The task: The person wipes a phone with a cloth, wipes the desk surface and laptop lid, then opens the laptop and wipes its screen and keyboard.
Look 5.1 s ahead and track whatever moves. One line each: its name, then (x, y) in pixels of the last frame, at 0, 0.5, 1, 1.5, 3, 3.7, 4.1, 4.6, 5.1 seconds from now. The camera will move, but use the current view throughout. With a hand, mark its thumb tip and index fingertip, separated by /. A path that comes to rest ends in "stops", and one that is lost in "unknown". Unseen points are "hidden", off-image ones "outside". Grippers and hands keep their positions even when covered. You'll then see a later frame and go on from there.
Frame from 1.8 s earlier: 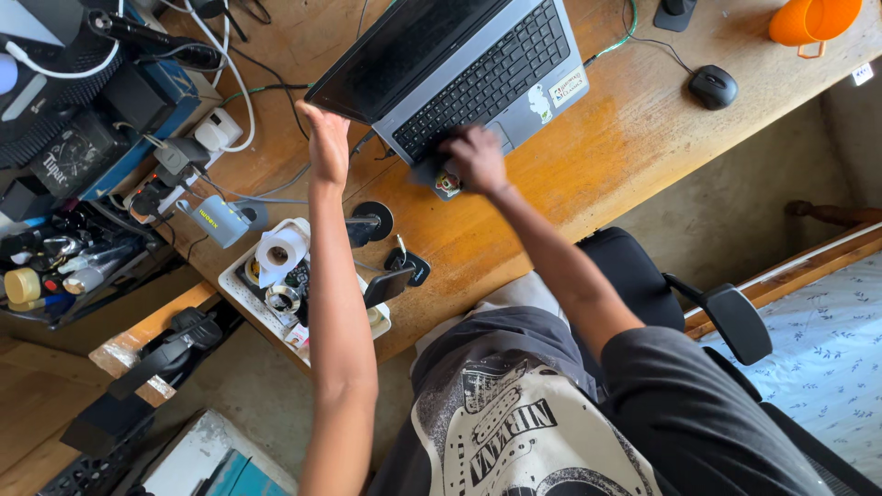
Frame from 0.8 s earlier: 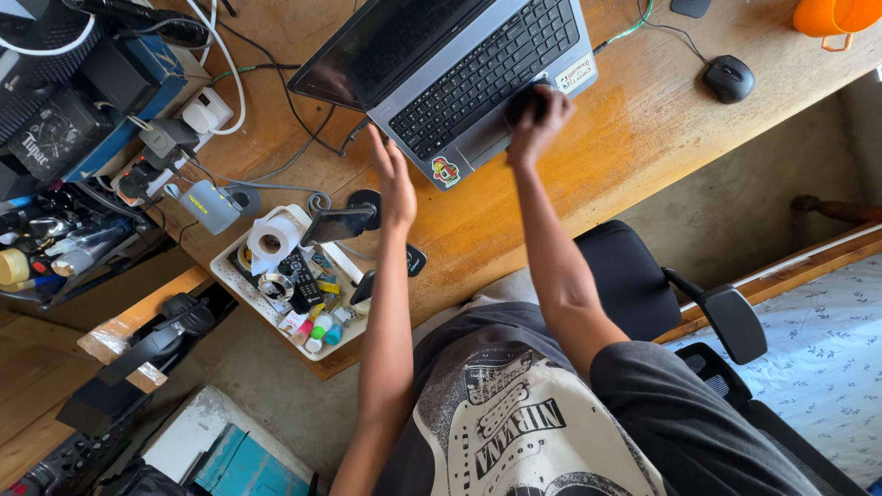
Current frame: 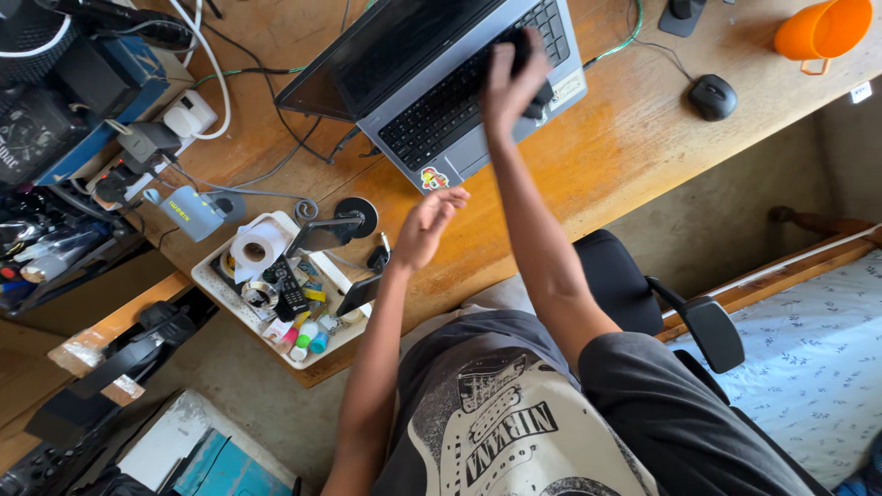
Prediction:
black cloth: (526, 69) (470, 90) (453, 91) (553, 44) (520, 60) (447, 96) (368, 85) (331, 20) (367, 48)
grey laptop with stickers: (452, 77) (452, 77) (452, 77) (449, 78) (463, 89) (451, 80) (420, 79) (409, 66) (424, 64)
left hand: (450, 206)/(461, 193) (363, 158)/(408, 105) (390, 178)/(387, 180) (371, 157)/(403, 141) (380, 167)/(398, 155) (381, 159)/(395, 159) stops
right hand: (504, 50)/(529, 34) (494, 54)/(486, 38) (442, 108)/(454, 75) (580, 38)/(591, 1) (516, 53)/(516, 47) (452, 83)/(459, 65) (389, 73)/(385, 24) outside (381, 64)/(377, 52)

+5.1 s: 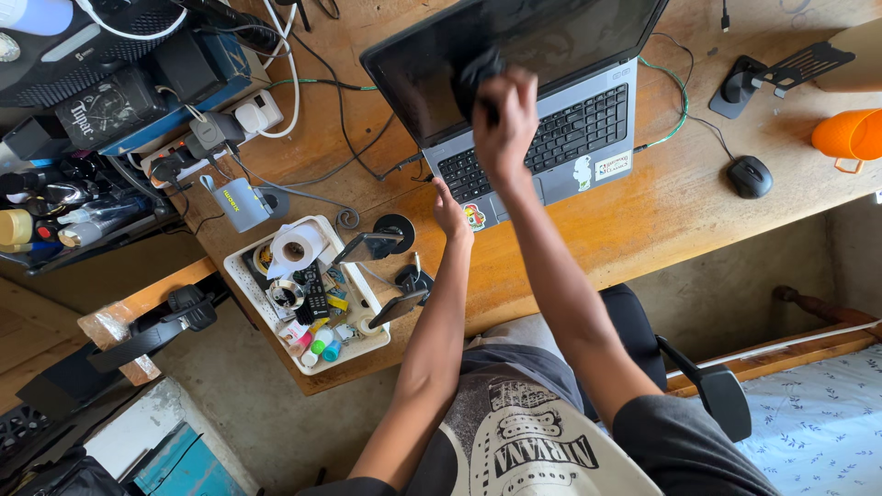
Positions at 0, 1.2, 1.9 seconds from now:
black cloth: (475, 83) (566, 109) (432, 143)
right hand: (483, 98)/(486, 88) (592, 81)/(591, 75) (432, 169)/(421, 160)

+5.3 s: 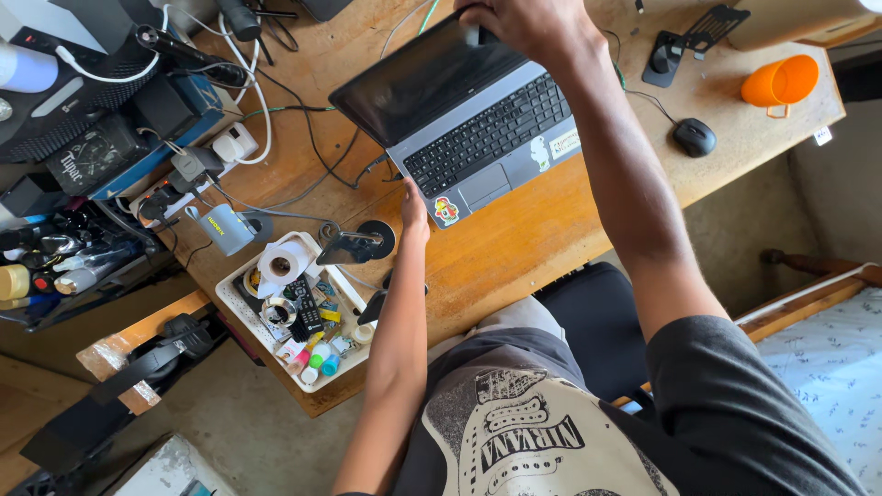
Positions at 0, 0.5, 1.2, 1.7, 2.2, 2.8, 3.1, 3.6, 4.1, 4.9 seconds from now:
black cloth: (480, 30) (517, 86) (548, 181) (509, 216) (449, 224) (530, 148) (509, 126) (585, 66) (629, 78) (485, 251)
left hand: (406, 180)/(415, 181) (406, 179)/(418, 183) (484, 284)/(488, 284) (480, 294)/(478, 289) (471, 294)/(469, 291) (462, 286)/(462, 279) (494, 260)/(503, 251) (517, 277)/(508, 272) (479, 226)/(483, 214) (483, 333)/(488, 322)
right hand: (467, 19)/(464, 5) (501, 78)/(502, 44) (553, 178)/(564, 167) (524, 205)/(528, 193) (443, 239)/(430, 231) (499, 155)/(490, 136) (517, 124)/(507, 114) (573, 71)/(577, 47) (649, 83)/(662, 67) (477, 279)/(472, 260)

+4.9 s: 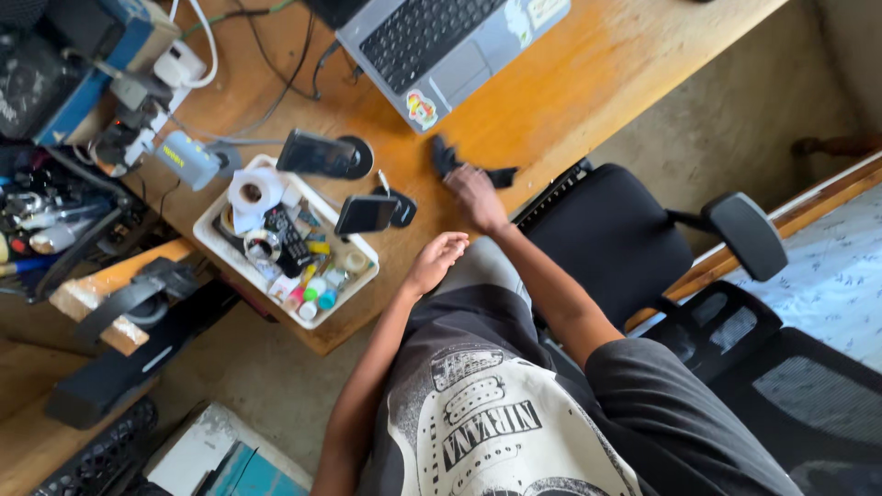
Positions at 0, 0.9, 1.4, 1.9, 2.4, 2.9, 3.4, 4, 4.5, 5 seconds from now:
black cloth: (462, 165) (434, 234) (472, 178) (443, 211) (472, 203) (468, 206) (471, 219) (431, 223) (458, 221) (461, 209)
phone on black square-base stand: (373, 212) (373, 212) (373, 209) (403, 181) (447, 146) (449, 149) (451, 156) (451, 156) (453, 148) (477, 136)
grey charging cable: (259, 142) (259, 142) (259, 142) (259, 142) (259, 142) (259, 142) (323, 179) (298, 188) (290, 190) (290, 190)
left hand: (462, 245)/(469, 236) (417, 314)/(419, 301) (385, 223)/(376, 214) (413, 195)/(415, 192) (459, 160)/(454, 162) (450, 180)/(432, 149) (442, 187)/(440, 177) (392, 229)/(382, 222) (464, 173)/(431, 136) (474, 158)/(452, 126)
right hand: (457, 198)/(448, 177) (436, 257)/(421, 239) (475, 196)/(475, 168) (452, 233)/(430, 220) (462, 232)/(451, 227) (457, 233)/(437, 228) (453, 242)/(440, 227) (448, 236)/(436, 220) (462, 235)/(455, 215) (468, 223)/(461, 206)

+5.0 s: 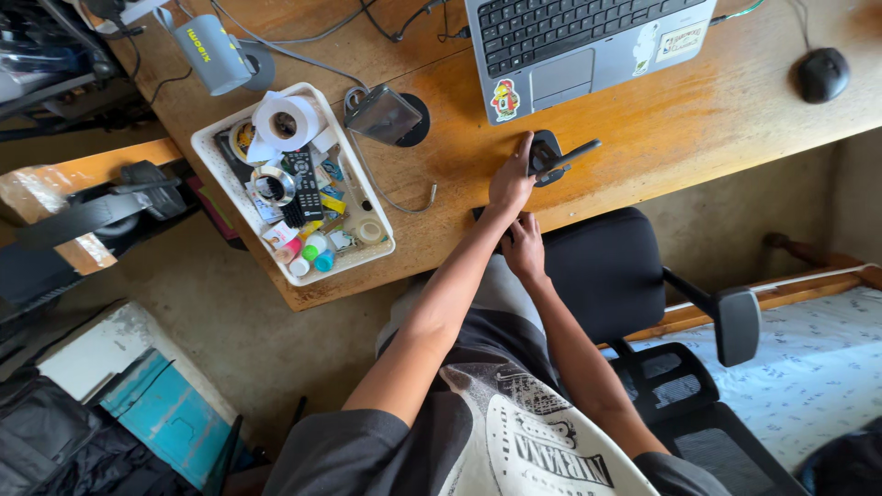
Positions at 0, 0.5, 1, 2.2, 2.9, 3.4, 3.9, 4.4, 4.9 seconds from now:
black cloth: (504, 220) (523, 190) (492, 140) (395, 99) (479, 199) (476, 197) (457, 183) (407, 168) (315, 92)
phone on black square-base stand: (557, 157) (565, 141) stops
phone on black round-base stand: (389, 116) (389, 116) (376, 110) (331, 159) (433, 54) (444, 67) (429, 66) stops
grey charging cable: (361, 158) (361, 158) (361, 158) (361, 158) (361, 158) (361, 158) (346, 136) (308, 180) (233, 210)
left hand: (534, 172)/(526, 131) (522, 168)/(499, 141) (413, 95)/(335, 129) (361, 153)/(315, 163) (446, 71)/(392, 67) (451, 84)/(394, 81) (438, 213)/(417, 198) (357, 233)/(347, 228) (264, 287)/(242, 286)
right hand: (506, 238)/(506, 218) (504, 211)/(514, 192) (476, 156)/(488, 131) (402, 135)/(381, 112) (457, 215)/(446, 200) (458, 214)/(450, 199) (460, 206)/(449, 188) (409, 195)/(399, 172) (330, 118)/(307, 96)

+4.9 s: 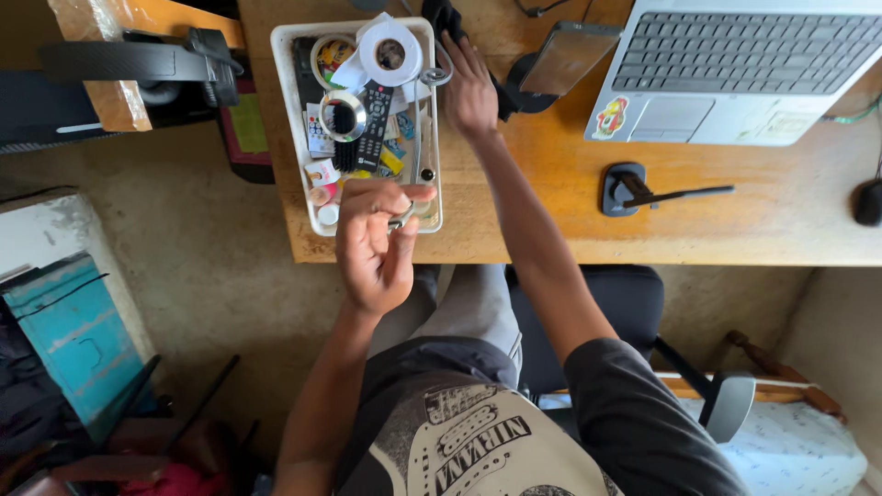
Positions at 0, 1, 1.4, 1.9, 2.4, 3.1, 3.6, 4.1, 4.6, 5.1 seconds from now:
black cloth: (452, 41) (498, 209) (482, 224) (469, 170) (455, 195) (415, 79) (318, 19) (366, 68) (284, 154) (296, 130)
grey charging cable: (420, 117) (471, 122) (484, 136) (481, 102) stops
white tray of small items: (357, 127) (357, 127) (357, 127) (357, 127) (371, 141) (350, 185) (337, 222) (304, 260) (302, 274) (317, 249)
left hand: (414, 216)/(400, 206) (543, 199)/(539, 194) (558, 225)/(556, 215) (414, 218)/(431, 232) (395, 228)/(377, 219) (352, 262)/(361, 257) (354, 299)/(353, 297) (340, 331)/(343, 323) (336, 349)/(338, 338) (354, 334)/(358, 325)
right hand: (454, 74)/(441, 42) (494, 240)/(504, 221) (479, 254)/(479, 231) (460, 205)/(464, 181) (446, 231)/(444, 208) (408, 117)/(412, 91) (314, 55)/(312, 25) (379, 89)/(369, 60) (321, 170)/(284, 160) (302, 146)/(279, 135)

